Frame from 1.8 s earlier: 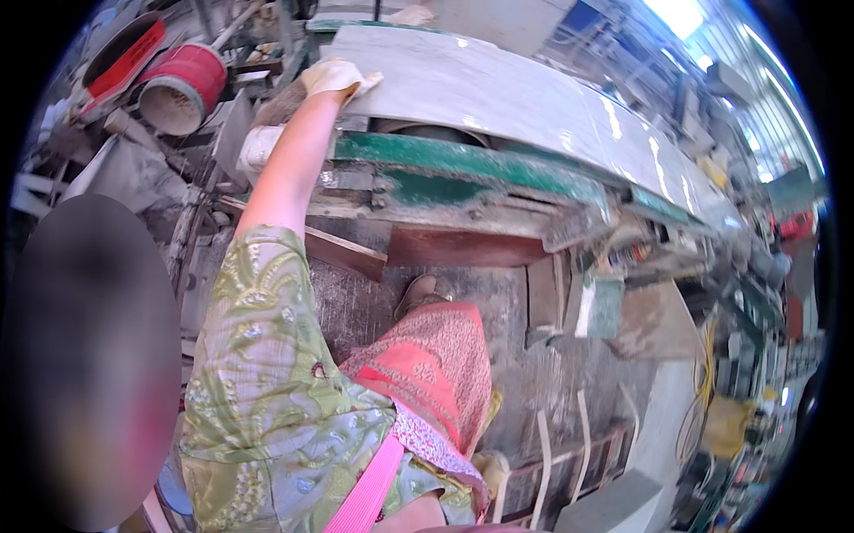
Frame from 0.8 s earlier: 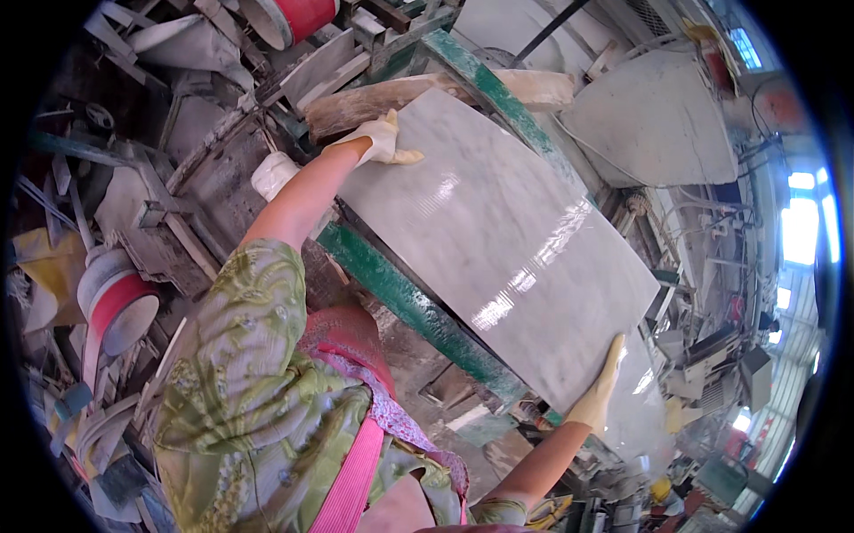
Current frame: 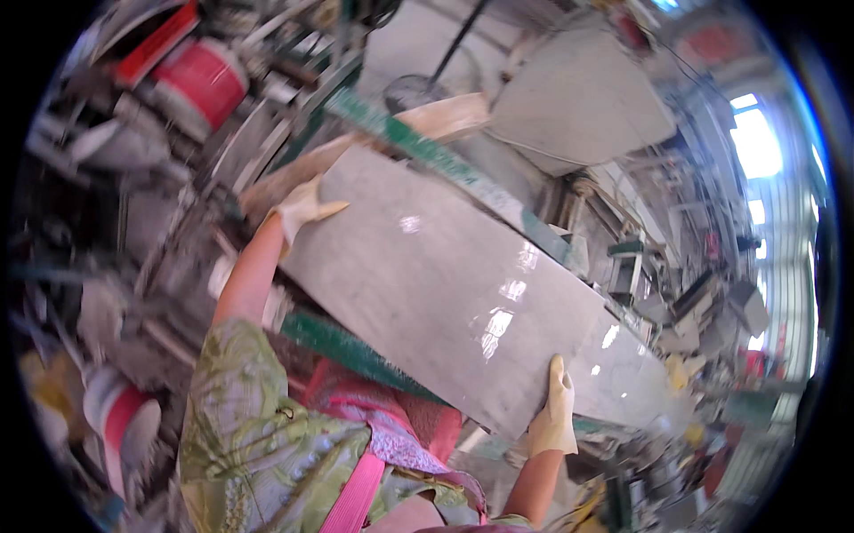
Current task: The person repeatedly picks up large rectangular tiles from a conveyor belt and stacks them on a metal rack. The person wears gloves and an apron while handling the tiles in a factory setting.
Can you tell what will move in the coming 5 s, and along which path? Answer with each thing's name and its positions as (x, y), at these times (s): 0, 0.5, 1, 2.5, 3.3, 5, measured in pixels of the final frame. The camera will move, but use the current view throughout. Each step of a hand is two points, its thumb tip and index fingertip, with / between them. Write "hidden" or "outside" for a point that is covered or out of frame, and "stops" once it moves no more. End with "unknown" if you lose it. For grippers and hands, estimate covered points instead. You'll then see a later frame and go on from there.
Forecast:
large grey marble tile: (440, 282) (469, 334) (510, 503) outside outside outside
left hand: (346, 208)/(326, 176) (326, 140)/(332, 135) (591, 325)/(600, 313) outside outside outside
right hand: (561, 360)/(546, 354) (541, 391)/(521, 384) outside outside outside outside

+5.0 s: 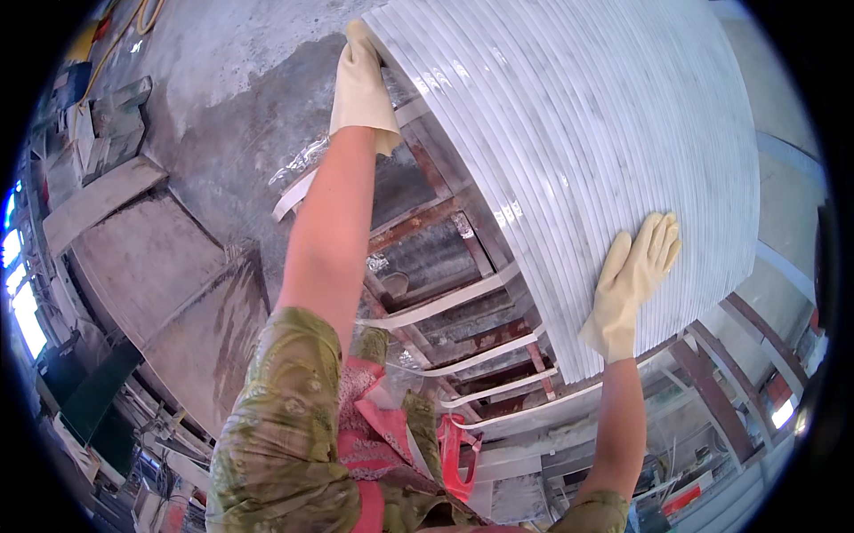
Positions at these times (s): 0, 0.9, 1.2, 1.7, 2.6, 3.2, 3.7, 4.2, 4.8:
large grey marble tile: (460, 173) (488, 205) stops
left hand: (344, 30)/(376, 34) (367, 127)/(340, 77) (286, 334)/(283, 328) (303, 353)/(299, 349) (287, 407)/(286, 401) (304, 408)/(302, 401) (309, 421)/(306, 418) (306, 428)/(313, 421) (305, 431)/(310, 423)
right hand: (624, 238)/(654, 216) (619, 221)/(646, 200) (544, 265)/(549, 259) (486, 434)/(486, 430) (460, 451)/(459, 442) (463, 465)/(467, 459) (466, 463)/(466, 453) (475, 440)/(476, 432) (481, 453)/(483, 444)

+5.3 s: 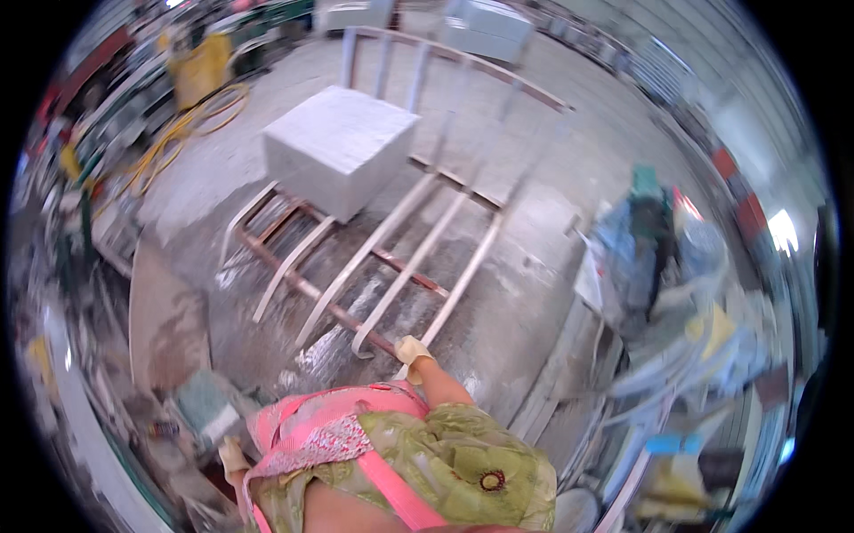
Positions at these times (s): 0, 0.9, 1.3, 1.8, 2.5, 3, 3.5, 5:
left hand: (231, 422)/(238, 425) outside outside outside outside outside outside outside
right hand: (399, 345)/(402, 349) (330, 359)/(335, 358) (293, 398)/(303, 401) (294, 392)/(300, 389) (295, 402)/(299, 399) (303, 403)/(307, 400) stops

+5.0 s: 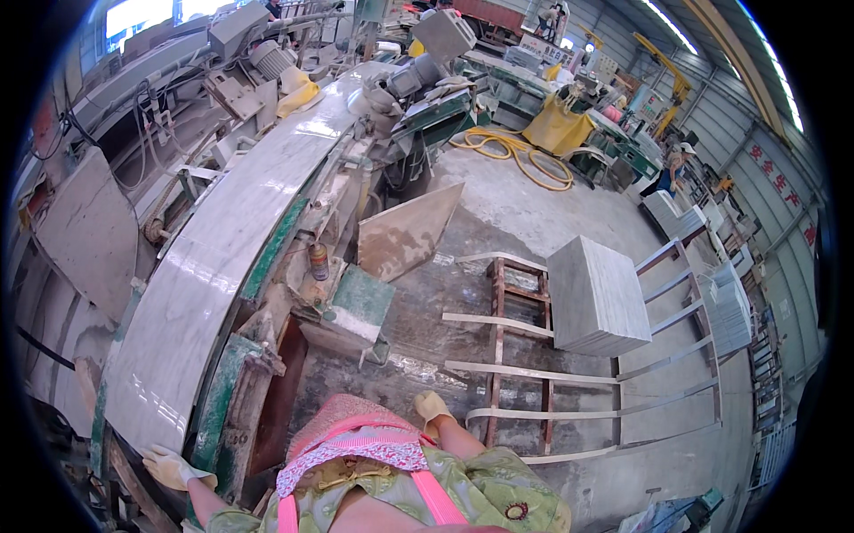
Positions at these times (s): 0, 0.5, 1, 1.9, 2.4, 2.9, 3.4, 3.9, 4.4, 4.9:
large grey marble tile: (167, 346) (163, 354) (163, 358) (161, 363) (160, 368) (157, 371) (158, 373) (157, 376) (156, 381) (155, 390)
left hand: (151, 448)/(140, 451) (151, 453)/(140, 456) (151, 458)/(141, 462) (152, 465)/(143, 469) (152, 470)/(144, 473) (153, 474)/(145, 478) (153, 477)/(145, 482) (153, 481)/(148, 488) (155, 492)/(150, 491) (144, 473)/(139, 488)
right hand: (418, 397)/(416, 398) (416, 398)/(416, 402) (417, 399)/(415, 404) (417, 399)/(416, 402) (416, 397)/(415, 399) (415, 398)/(414, 402) (414, 398)/(413, 400) (414, 398)/(413, 400) (411, 397)/(410, 401) (397, 395)/(400, 397)

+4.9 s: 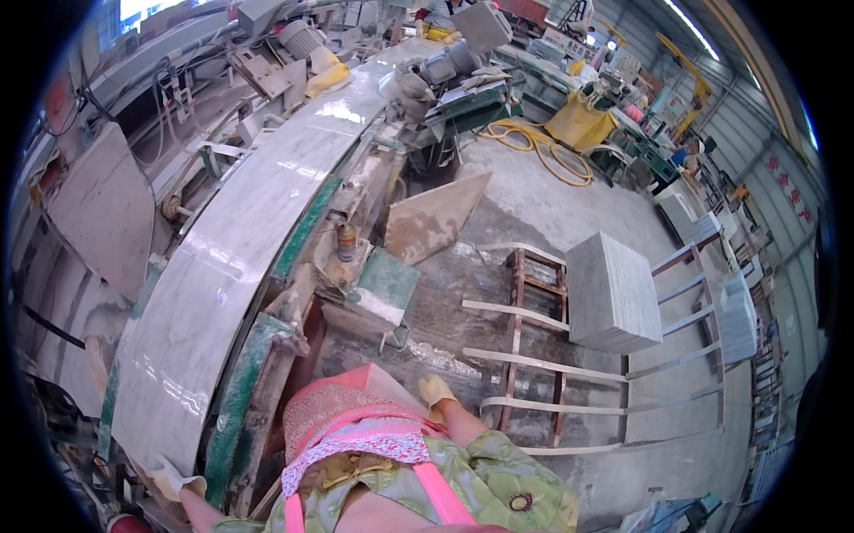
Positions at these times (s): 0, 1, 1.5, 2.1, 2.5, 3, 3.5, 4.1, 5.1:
large grey marble tile: (171, 366) (168, 368) (168, 369) (167, 374) (164, 378) (183, 377) (193, 372) (186, 385) (468, 341)
left hand: (155, 451)/(148, 467) (157, 458)/(141, 468) (163, 461)/(146, 472) (168, 471)/(160, 488) (166, 472)/(163, 491) (153, 457)/(145, 474) (157, 457)/(152, 466) (148, 468)/(146, 464) (337, 216)/(331, 219)
right hand: (422, 380)/(423, 383) (430, 374)/(429, 377) (444, 376)/(442, 377) (445, 371)/(444, 371) (413, 374)/(413, 373) (360, 319)/(358, 318) (199, 264)/(204, 259) (179, 301)/(193, 303) (558, 376)/(546, 362)

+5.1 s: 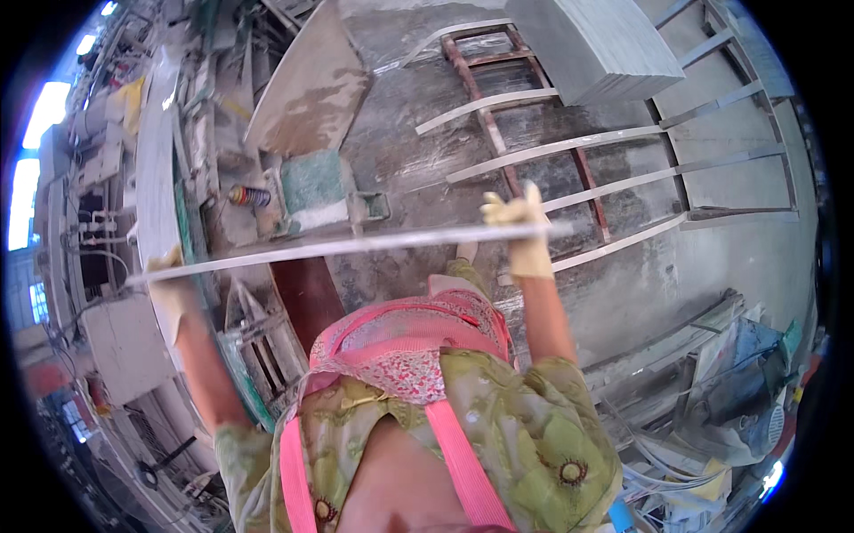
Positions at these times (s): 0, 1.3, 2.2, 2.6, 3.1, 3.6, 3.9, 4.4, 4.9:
large grey marble tile: (350, 248) (512, 37) (541, 34) stops
left hand: (172, 261)/(174, 262) outside (466, 49)/(457, 58) (395, 107)/(390, 121) (363, 129)/(362, 137) (206, 259)/(203, 258) (204, 323)/(194, 327) stops
right hand: (526, 191)/(502, 178) (561, 106)/(552, 125) (566, 139)/(560, 150) (577, 133)/(569, 140) (559, 235)/(554, 246) (457, 156)/(454, 158) (389, 223)/(392, 218) (458, 237)/(460, 234) (467, 249)/(464, 253)

